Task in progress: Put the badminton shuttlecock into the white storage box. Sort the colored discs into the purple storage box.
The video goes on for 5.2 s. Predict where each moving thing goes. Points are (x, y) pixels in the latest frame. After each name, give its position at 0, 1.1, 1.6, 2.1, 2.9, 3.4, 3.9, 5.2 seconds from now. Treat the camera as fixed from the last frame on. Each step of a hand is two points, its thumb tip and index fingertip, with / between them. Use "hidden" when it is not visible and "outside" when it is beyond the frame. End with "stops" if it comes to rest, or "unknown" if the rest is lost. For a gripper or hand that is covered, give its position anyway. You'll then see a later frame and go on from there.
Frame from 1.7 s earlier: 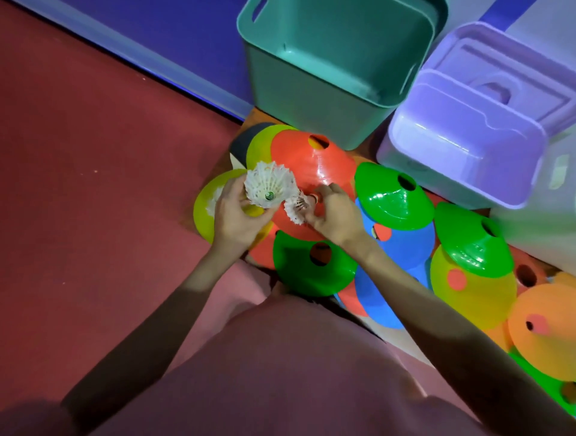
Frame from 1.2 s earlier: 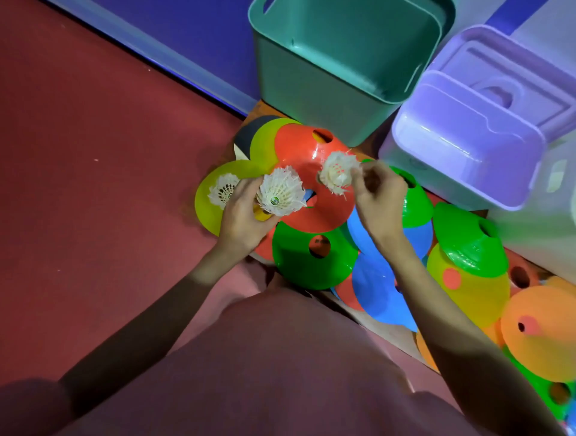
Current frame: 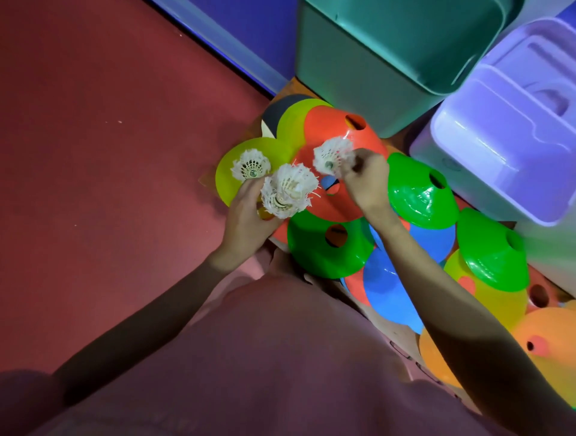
stack of white shuttlecocks: (286, 193) (266, 200) (246, 202) (278, 182) (548, 222) outside outside outside
white shuttlecock: (332, 156) (279, 179) (257, 185) (291, 167) hidden hidden hidden hidden
white shuttlecock: (251, 167) (251, 167) (247, 164) (340, 120) outside hidden hidden hidden
left hand: (288, 210)/(274, 176) (279, 215)/(258, 190) (255, 220)/(232, 198) (284, 205)/(265, 180) (497, 235)/(508, 195) outside outside (430, 233)/(453, 192)
right hand: (348, 162)/(346, 170) (279, 173)/(288, 170) (258, 162)/(266, 158) (356, 129)/(361, 135) outside outside outside (480, 284)/(518, 244)

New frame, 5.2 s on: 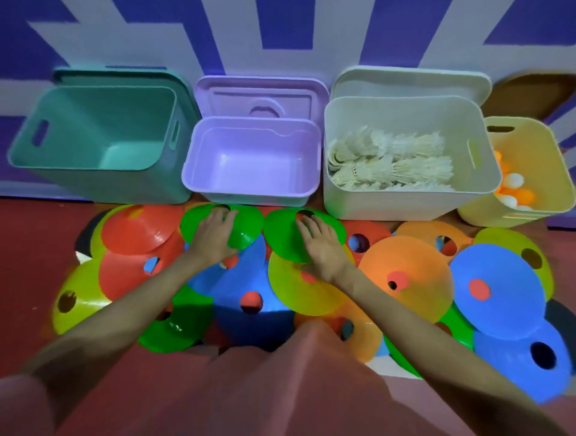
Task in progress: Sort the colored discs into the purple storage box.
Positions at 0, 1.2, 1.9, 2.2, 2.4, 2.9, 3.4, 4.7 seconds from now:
green disc cone: (221, 226) (245, 253) (228, 257) (243, 262) (231, 251) (272, 279) hidden hidden
green disc cone: (301, 234) (254, 249) (233, 254) (249, 258) (236, 246) (277, 274) hidden hidden
yellow disc cone: (309, 283) (309, 283) (309, 283) (313, 275) (318, 272) (297, 263) (323, 272) (334, 243)
orange disc cone: (405, 279) (405, 279) (405, 279) (405, 279) (405, 279) (405, 279) (405, 279) (380, 269)
left hand: (238, 253)/(234, 212) (197, 231)/(213, 231) (202, 262)/(207, 248) (220, 260)/(223, 252) (211, 248)/(211, 242) (258, 240)/(269, 249) (310, 261)/(314, 261) (327, 240)/(337, 243)
right hand: (298, 267)/(300, 219) (286, 237)/(291, 242) (330, 289)/(353, 283) (340, 301)/(353, 295) (367, 295)/(368, 290) (341, 289)/(349, 280) (349, 302)/(361, 290) (435, 292)/(440, 284)

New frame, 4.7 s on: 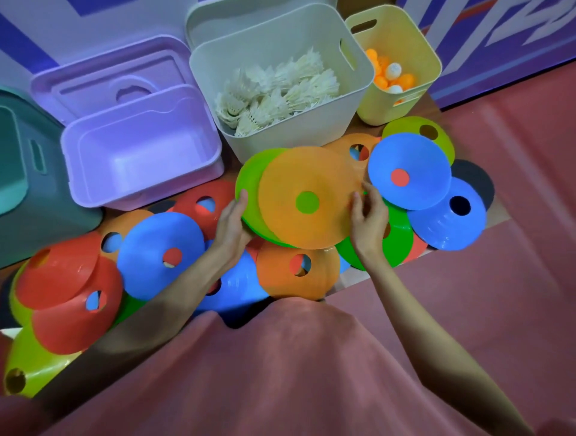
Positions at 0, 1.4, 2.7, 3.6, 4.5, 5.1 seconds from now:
orange disc cone: (311, 197) (300, 189) hidden hidden hidden hidden
blue disc cone: (409, 171) (356, 165) (272, 187) hidden hidden hidden
orange disc cone: (354, 149) hidden (338, 147) (187, 196) (149, 145) (156, 151)
left hand: (246, 191)/(258, 190) (284, 173)/(289, 171) (232, 182)/(240, 172) (112, 201)/(131, 192) (110, 157)/(112, 156) (121, 165)/(109, 150)
right hand: (357, 193)/(360, 185) (397, 192)/(392, 197) (339, 155)/(349, 130) (213, 168)/(228, 166) (175, 128)/(180, 124) (169, 138)/(169, 115)

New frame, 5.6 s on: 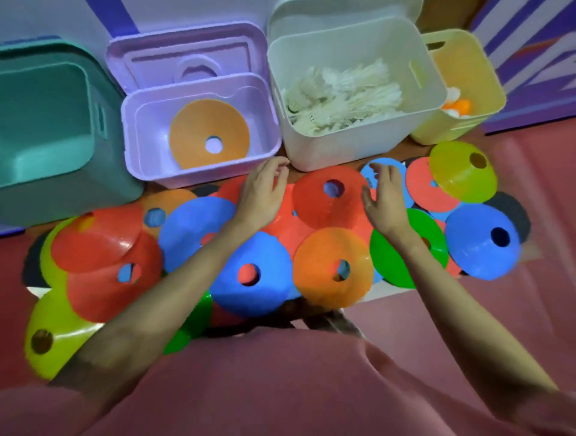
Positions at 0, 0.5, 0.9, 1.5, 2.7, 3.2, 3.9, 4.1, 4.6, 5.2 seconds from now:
yellow disc cone: (463, 171) (463, 171) (465, 172) (454, 178) (399, 199) (367, 203) hidden hidden hidden hidden
blue disc cone: (482, 240) (482, 240) (482, 240) (482, 240) (491, 222) (423, 194) (370, 205) (349, 209) (330, 209) (304, 213)
green disc cone: (407, 249) (407, 249) (407, 249) (407, 249) (407, 249) (407, 249) (407, 249) (411, 248) (434, 227) (360, 220)
left hand: (284, 170)/(287, 166) (426, 191)/(414, 184) (435, 185)/(427, 178) (400, 201)/(386, 192) (373, 210)/(386, 214) (370, 211)/(376, 213) (344, 218)/(352, 224) (323, 226)/(331, 227) (305, 227)/(312, 230) (309, 223)/(313, 232)
right hand: (366, 188)/(372, 169) (463, 187)/(484, 155) (462, 184)/(472, 155) (493, 181)/(480, 176) (461, 236)/(503, 214) (491, 196)/(459, 203) (447, 214)/(447, 208) (418, 252)/(423, 236) (403, 254)/(441, 222) (418, 212)/(423, 223)

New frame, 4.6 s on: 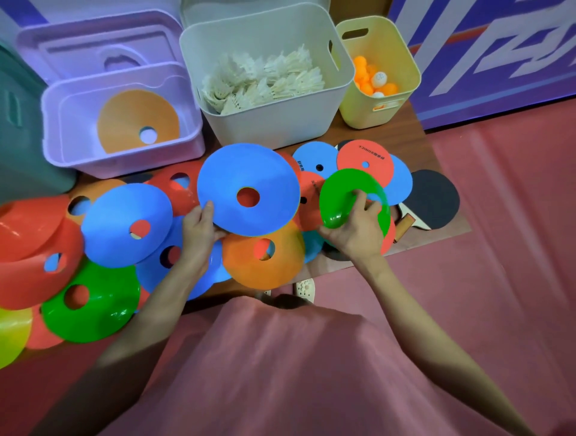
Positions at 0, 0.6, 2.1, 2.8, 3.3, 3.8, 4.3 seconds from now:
blue disc cone: (248, 189) (218, 192) hidden hidden hidden hidden hidden
green disc cone: (353, 202) (274, 196) (181, 200) (175, 211) (243, 250) (229, 256) hidden
orange disc cone: (264, 255) (264, 255) (276, 223) (240, 184) (234, 196) (210, 209) (186, 216)
red disc cone: (264, 175) (264, 175) (264, 175) (264, 175) (264, 175) (264, 175) (265, 187)
left hand: (211, 202)/(222, 207) (211, 198)/(220, 208) (128, 229)/(138, 230) (130, 231)/(143, 237) (176, 217)/(192, 227) (170, 235)/(177, 229) (152, 247)/(158, 248)
right hand: (316, 227)/(353, 195) (317, 182)/(320, 192) (236, 249)/(273, 212) (257, 173)/(254, 191) (259, 189)/(273, 191) (266, 187)/(267, 173) (267, 222)/(257, 171)

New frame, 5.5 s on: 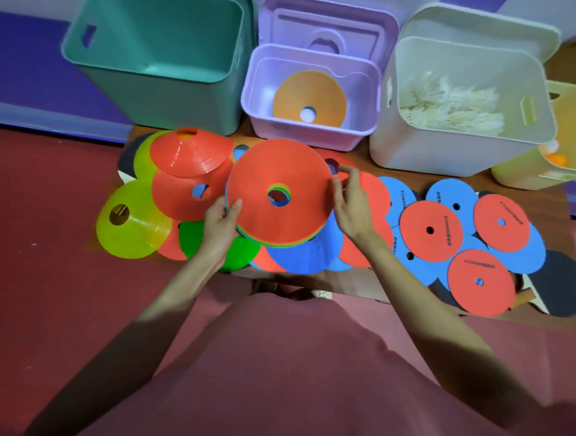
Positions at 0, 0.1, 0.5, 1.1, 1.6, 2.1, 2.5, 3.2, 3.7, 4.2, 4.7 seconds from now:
red disc cone: (281, 191) (250, 185) (193, 181) (166, 170) hidden hidden hidden hidden hidden hidden hidden
blue disc cone: hidden hidden (291, 182) (281, 160) (241, 183) (233, 188) (244, 182) hidden hidden hidden hidden
blue disc cone: (308, 249) (308, 249) (308, 249) (308, 249) (308, 249) (312, 234) (330, 174) (310, 153) (326, 86) (313, 97) (314, 89)
left hand: (239, 201)/(246, 199) (220, 199)/(227, 197) (186, 198)/(190, 193) (187, 179)/(194, 180) (196, 189)/(205, 192) (190, 195)/(197, 195) (207, 183)/(217, 185) (258, 142)/(268, 142) (294, 75)/(295, 84) (280, 93)/(276, 99) (274, 100)/(277, 90)
right hand: (336, 179)/(339, 170) (338, 183)/(343, 178) (307, 192)/(313, 193) (332, 171)/(331, 170) (303, 195)/(302, 193) (273, 252)/(312, 228) (296, 204)/(341, 175) (359, 151)/(356, 147) (369, 78)/(367, 86) (341, 106)/(346, 104) (340, 115)/(341, 100)

